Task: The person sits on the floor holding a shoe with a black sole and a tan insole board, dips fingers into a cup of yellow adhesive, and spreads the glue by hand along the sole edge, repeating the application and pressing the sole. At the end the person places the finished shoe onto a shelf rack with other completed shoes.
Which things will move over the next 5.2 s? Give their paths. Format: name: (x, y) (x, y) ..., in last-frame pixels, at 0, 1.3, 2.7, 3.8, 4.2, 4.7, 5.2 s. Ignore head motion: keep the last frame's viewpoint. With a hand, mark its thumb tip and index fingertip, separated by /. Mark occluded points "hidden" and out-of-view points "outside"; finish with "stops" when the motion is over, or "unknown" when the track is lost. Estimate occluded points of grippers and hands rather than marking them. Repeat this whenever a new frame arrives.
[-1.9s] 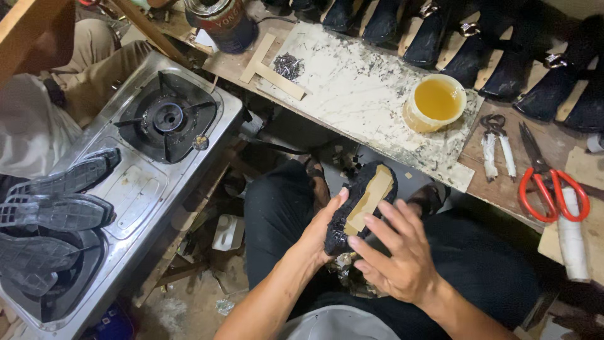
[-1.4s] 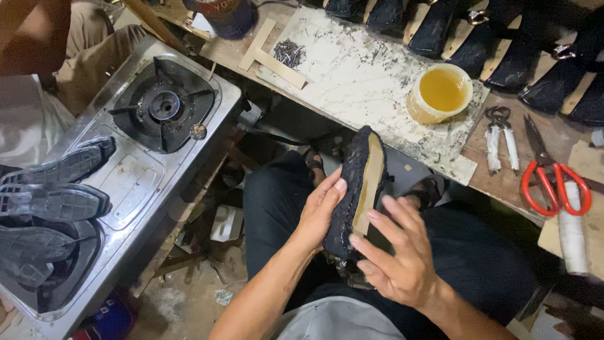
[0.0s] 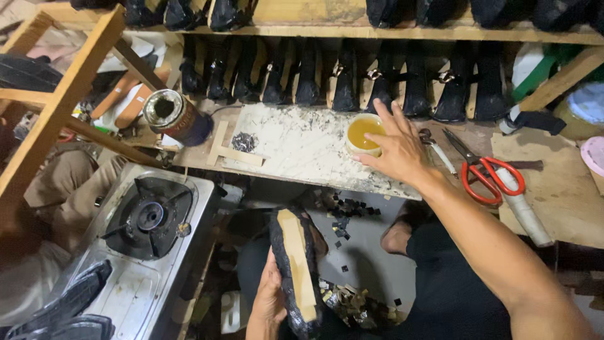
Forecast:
black buckled flat shoe on a last: (294, 269) (317, 261) (332, 261) (334, 270) (317, 263) (316, 265) (328, 266)
left hand: (274, 267)/(283, 237) (294, 237)/(304, 217) (317, 230)/(335, 212) (326, 241)/(338, 221) (293, 238)/(312, 222) (296, 250)/(310, 223) (316, 250)/(325, 223)
right hand: (359, 160)/(368, 137) (360, 215)/(358, 203) (344, 240)/(333, 209) (348, 254)/(336, 239) (359, 174)/(357, 154) (354, 169)/(360, 173) (341, 229)/(330, 207)

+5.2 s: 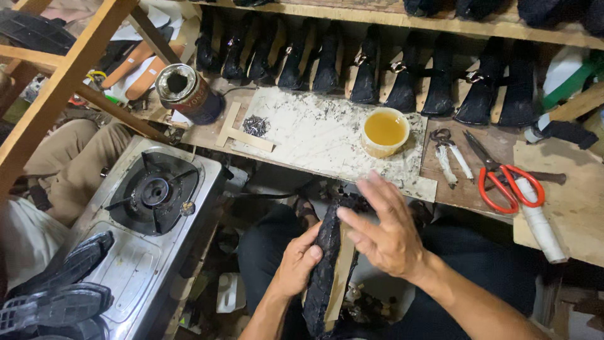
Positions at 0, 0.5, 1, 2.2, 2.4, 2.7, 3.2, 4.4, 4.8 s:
black buckled flat shoe on a last: (330, 267) (322, 260) (326, 265) (329, 267) (332, 269) (333, 268) (303, 241) (328, 252) (340, 244)
left hand: (320, 250)/(331, 222) (300, 233)/(321, 214) (312, 246)/(324, 219) (320, 244)/(335, 221) (324, 248)/(336, 224) (327, 252)/(337, 226) (265, 225)/(297, 211) (298, 246)/(320, 225) (321, 235)/(336, 217)
right hand: (349, 232)/(340, 208) (375, 160)/(381, 140) (375, 180)/(375, 178) (346, 271)/(334, 253) (349, 241)/(342, 223) (358, 227)/(350, 207) (372, 255)/(357, 237) (377, 173)/(384, 175) (330, 293)/(319, 264)

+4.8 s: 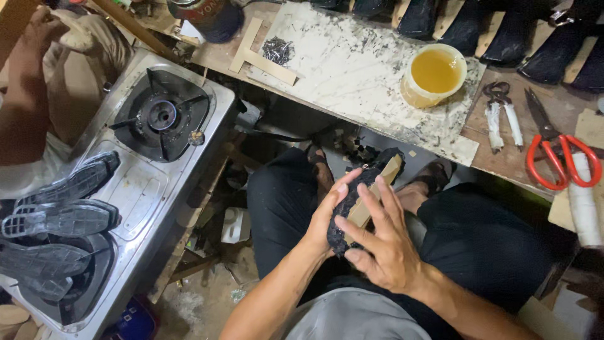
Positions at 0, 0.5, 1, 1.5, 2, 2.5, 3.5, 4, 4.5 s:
black buckled flat shoe on a last: (361, 201) (354, 208) (343, 214) (348, 213) (356, 201) (356, 192) (336, 199) (359, 195) (361, 192)
left hand: (342, 189)/(360, 172) (338, 186)/(363, 177) (328, 185)/(355, 179) (324, 195)/(349, 180) (335, 184)/(358, 172) (335, 192)/(351, 167) (312, 187)/(327, 160) (337, 187)/(346, 159) (341, 190)/(344, 156)
right hand: (346, 252)/(338, 221) (347, 253)/(335, 231) (357, 244)/(351, 224) (414, 102)/(432, 76) (341, 252)/(331, 215) (348, 244)/(337, 222) (417, 126)/(428, 130) (360, 233)/(356, 192) (355, 245)/(344, 228)

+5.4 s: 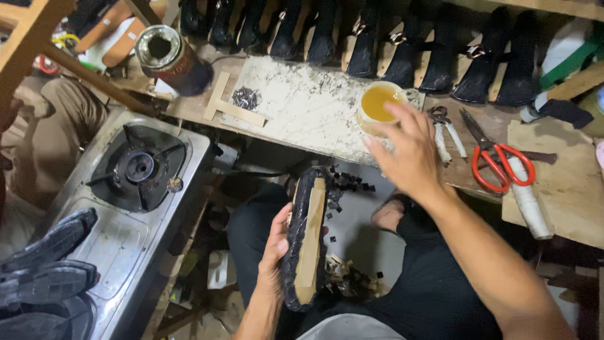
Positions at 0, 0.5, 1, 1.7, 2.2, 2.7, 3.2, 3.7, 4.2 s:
black buckled flat shoe on a last: (306, 238) (306, 236) (325, 232) (301, 237) (319, 233) (324, 232) (321, 234) (310, 244) (309, 254)
left hand: (285, 241)/(295, 204) (287, 227)/(298, 203) (311, 223)/(318, 199) (279, 227)/(297, 199) (304, 223)/(315, 199) (308, 232)/(315, 203) (309, 228)/(316, 200) (284, 232)/(316, 205) (284, 246)/(316, 220)
right hand: (368, 143)/(376, 129) (366, 158)/(369, 157) (339, 238)/(330, 214) (376, 117)/(387, 108) (338, 207)/(335, 176) (351, 205)/(344, 184) (350, 209)/(344, 185) (362, 222)/(349, 200) (356, 243)/(347, 212)

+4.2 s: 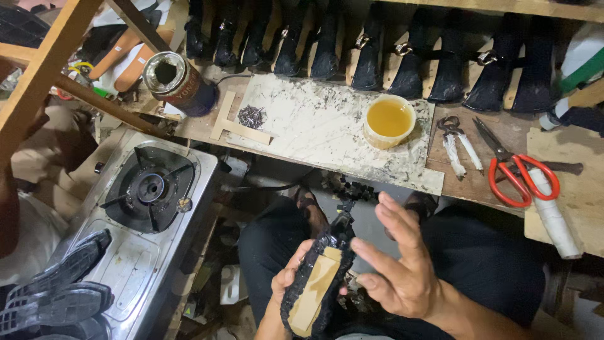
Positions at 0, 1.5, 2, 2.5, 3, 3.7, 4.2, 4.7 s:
black buckled flat shoe on a last: (316, 280) (321, 280) (309, 264) (308, 254) (323, 250) (324, 243) (322, 234) (329, 241)
left hand: (290, 272)/(323, 242) (298, 269)/(326, 240) (282, 252)/(308, 227) (282, 244)/(304, 220) (300, 238)/(317, 216) (303, 230)/(315, 211) (299, 220)/(312, 202) (315, 230)/(318, 209)
right hand: (362, 277)/(352, 242) (351, 256)/(350, 231) (378, 134)/(387, 106) (328, 282)/(319, 245) (336, 297)/(323, 258) (329, 307)/(315, 260) (337, 318)/(319, 288) (336, 288)/(323, 268)

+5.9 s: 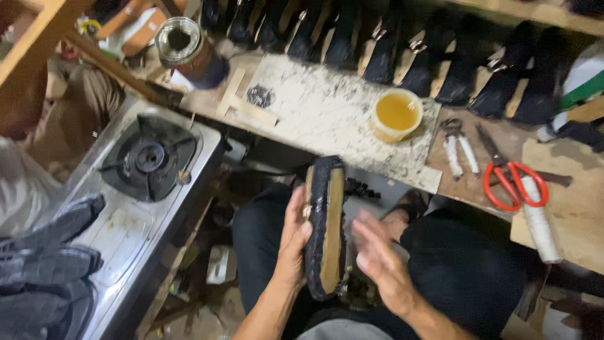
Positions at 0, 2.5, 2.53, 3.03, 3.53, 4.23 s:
black buckled flat shoe on a last: (325, 227) outside stops
black buckled flat shoe on a last: hidden outside outside outside (387, 73) (299, 248)
left hand: (310, 225)/(309, 189) outside outside outside (358, 113)/(376, 93) (282, 248)/(295, 228)

